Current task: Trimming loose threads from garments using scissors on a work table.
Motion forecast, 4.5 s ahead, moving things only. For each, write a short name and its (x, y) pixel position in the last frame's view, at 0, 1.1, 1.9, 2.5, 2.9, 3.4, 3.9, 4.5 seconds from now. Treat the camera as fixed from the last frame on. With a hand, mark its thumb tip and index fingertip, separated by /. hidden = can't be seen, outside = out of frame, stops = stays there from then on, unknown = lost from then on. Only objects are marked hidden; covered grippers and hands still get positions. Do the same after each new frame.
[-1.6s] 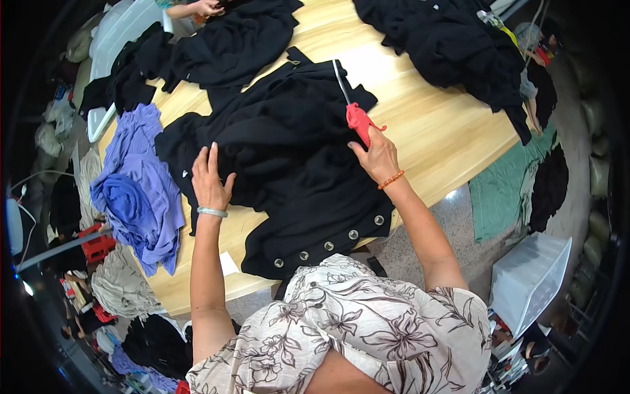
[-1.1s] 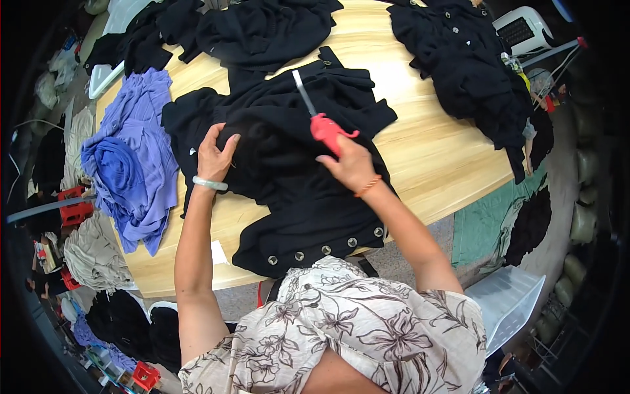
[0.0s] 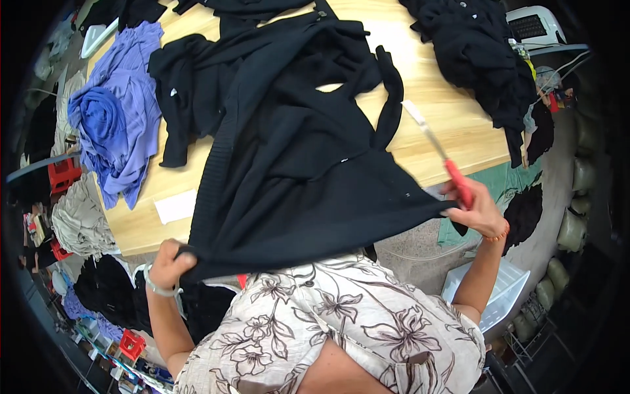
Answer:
red air blow gun with metal nozzle: (457, 180) (371, 163) (408, 146) (415, 196) (355, 203) (416, 191) (397, 195) (390, 34)
black buttoned cardigan: (300, 187) (295, 151) (307, 157) (297, 140) (296, 143) (293, 139) (299, 130) (298, 130)
left hand: (192, 258)/(192, 262) (223, 203)/(220, 196) (238, 176)/(234, 163) (369, 179)/(379, 159) (369, 180)/(379, 160) (368, 180)/(377, 161) (323, 178)/(324, 156) (227, 120)/(220, 114)
right hand: (446, 212)/(445, 187) (374, 173)/(378, 165) (421, 152)/(425, 148) (417, 203)/(422, 197) (364, 213)/(365, 202) (419, 203)/(423, 196) (399, 208)/(403, 199) (376, 36)/(384, 53)

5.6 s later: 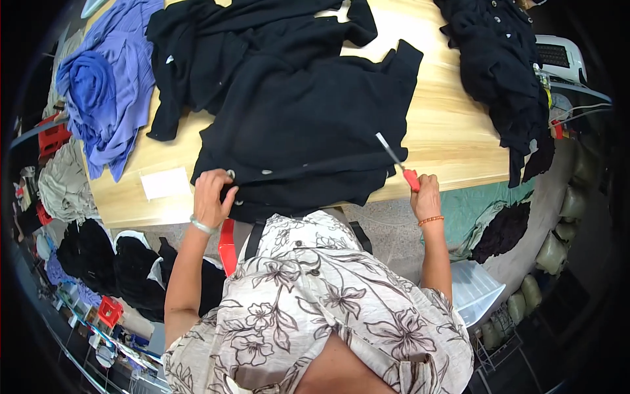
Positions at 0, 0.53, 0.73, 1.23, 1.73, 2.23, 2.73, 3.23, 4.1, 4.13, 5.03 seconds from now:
red air blow gun with metal nozzle: (411, 179) (337, 208) (313, 222) (333, 237) (325, 242) (365, 249) (348, 245) (360, 243) (396, 243) (397, 243) (380, 172)
black buttoned cardigan: (305, 133) (303, 132) (305, 133) (306, 129) (305, 129) (303, 129) (321, 125) (329, 123) (308, 121) (308, 119) (274, 135)
left hand: (232, 187)/(229, 179) (242, 180)/(240, 175) (244, 183)/(242, 179) (281, 185)/(281, 181) (287, 180)/(286, 177) (338, 222)/(352, 217) (312, 182)/(318, 175) (340, 181)/(339, 179) (385, 177)/(391, 172) (386, 178)/(392, 174) (304, 220)/(311, 212)
right hand: (416, 183)/(421, 181) (348, 216)/(346, 205) (327, 231)/(327, 219) (342, 249)/(345, 239) (329, 254)/(332, 245) (363, 258)/(370, 249) (346, 255)/(353, 249) (361, 252)/(366, 246) (389, 249)/(393, 245) (390, 249)/(395, 244) (360, 175)/(367, 190)

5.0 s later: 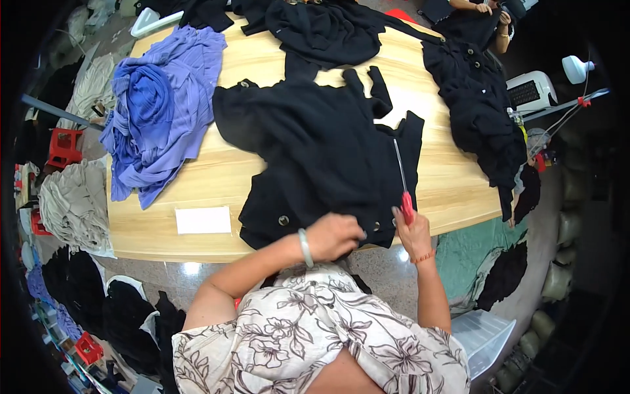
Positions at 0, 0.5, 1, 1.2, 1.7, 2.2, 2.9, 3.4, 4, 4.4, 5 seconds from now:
red air blow gun with metal nozzle: (407, 207) (351, 190) (495, 190) (470, 164) (413, 195) (504, 200) (509, 191) (452, 192) (419, 189) (463, 154) (459, 202)
black buttoned cardigan: (320, 182) (315, 223) stops
black buttoned cardigan: hidden (316, 125) (367, 158) (355, 157) (355, 157) (398, 167) (395, 131) (393, 158) (401, 151) (462, 139) (391, 158)
left hand: (353, 246)/(361, 238) (270, 148)/(268, 118) (297, 73)/(314, 47) (312, 67)/(316, 40) (341, 135)/(345, 114) (306, 89)/(311, 77) outside (348, 114)/(371, 93) (347, 85)/(341, 84) (491, 57)/(485, 54) (327, 132)/(335, 116)
right hand: (393, 210)/(397, 223) (346, 210)/(358, 194) (474, 193)/(475, 186) (456, 168)/(453, 167) (408, 201)/(409, 202) (490, 199)/(491, 193) (499, 188)/(501, 182) (443, 192)/(439, 191) (410, 197)/(417, 191) (444, 154)/(444, 151) (448, 202)/(448, 198)

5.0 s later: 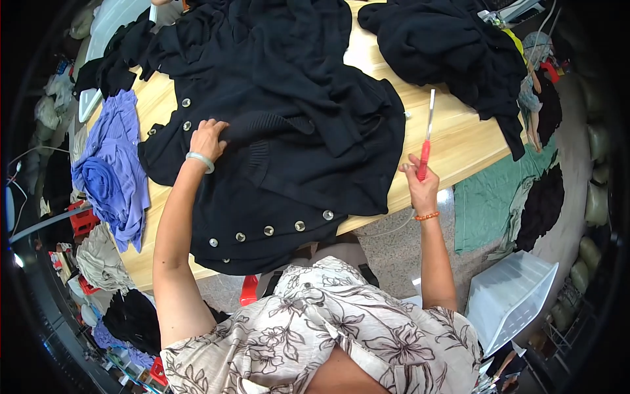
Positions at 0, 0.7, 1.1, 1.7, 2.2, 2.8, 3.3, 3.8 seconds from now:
red air blow gun with metal nozzle: (424, 159) (439, 155) (321, 84) (292, 63) (309, 46) (273, 129) (242, 228) (390, 134)
black buttoned cardigan: (310, 133) (326, 141) (309, 134) (317, 131) (319, 137) (213, 201) (258, 173) (242, 206)
left hand: (225, 141)/(227, 120) (319, 125)/(312, 86) (264, 179)/(256, 155) (286, 170)/(275, 138) (314, 236)/(316, 218) (298, 310)/(291, 302) (248, 263)/(237, 256) (179, 303)/(173, 301)
right hand: (404, 165)/(408, 156) (417, 154)/(418, 145) (314, 106)/(326, 91) (298, 79)/(307, 72) (316, 60)/(322, 57) (81, 100)/(88, 91) (257, 257)/(240, 228) (380, 164)/(374, 138)

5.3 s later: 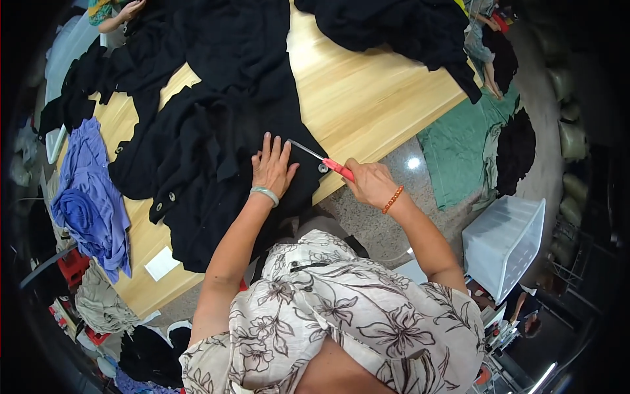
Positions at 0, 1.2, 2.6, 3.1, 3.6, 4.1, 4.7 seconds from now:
red air blow gun with metal nozzle: (338, 168) (255, 229) (173, 164) (280, 90) (229, 101) (339, 111) (277, 232)
black buttoned cardigan: (241, 158) (241, 158) (227, 186) (232, 178) (224, 169) (247, 160) (244, 162)
left hand: (295, 165)/(287, 143) (210, 255)/(191, 239) (117, 219)/(113, 219) (118, 230)/(116, 230) (144, 259)/(139, 258) (231, 248)/(225, 240) (230, 245)/(225, 244)
right hand: (346, 178)/(352, 170) (268, 238)/(272, 224) (190, 184)/(186, 152) (276, 128)/(281, 106) (241, 118)/(243, 106) (345, 127)/(353, 119) (291, 232)/(286, 223)

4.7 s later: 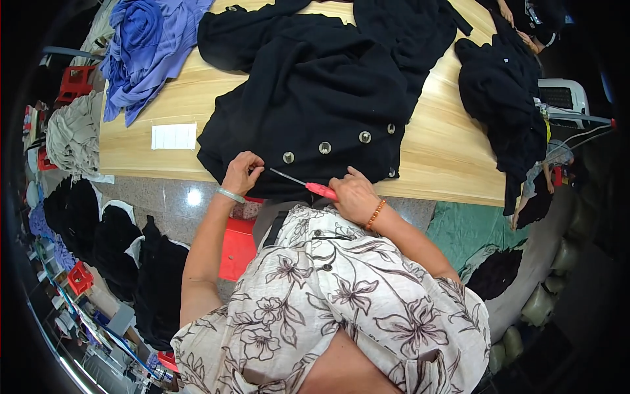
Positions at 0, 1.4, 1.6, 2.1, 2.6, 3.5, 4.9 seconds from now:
red air blow gun with metal nozzle: (321, 190) (379, 197) (388, 199) (404, 201) (422, 203) (386, 164) (348, 62)
black buttoned cardigan: (315, 113) (336, 105) (331, 101) (333, 94) (324, 101) (305, 119) (290, 108)
left hand: (262, 168)/(259, 164) (351, 149)/(353, 135) (348, 147)/(352, 135) (373, 143)/(376, 136) (394, 132)/(395, 123) (256, 154)/(244, 148) (223, 73)/(210, 55)
right hand: (334, 199)/(336, 189) (384, 205)/(387, 198) (393, 211)/(396, 206) (405, 211)/(409, 212) (419, 209)/(422, 207) (383, 171)/(383, 160) (349, 74)/(349, 61)

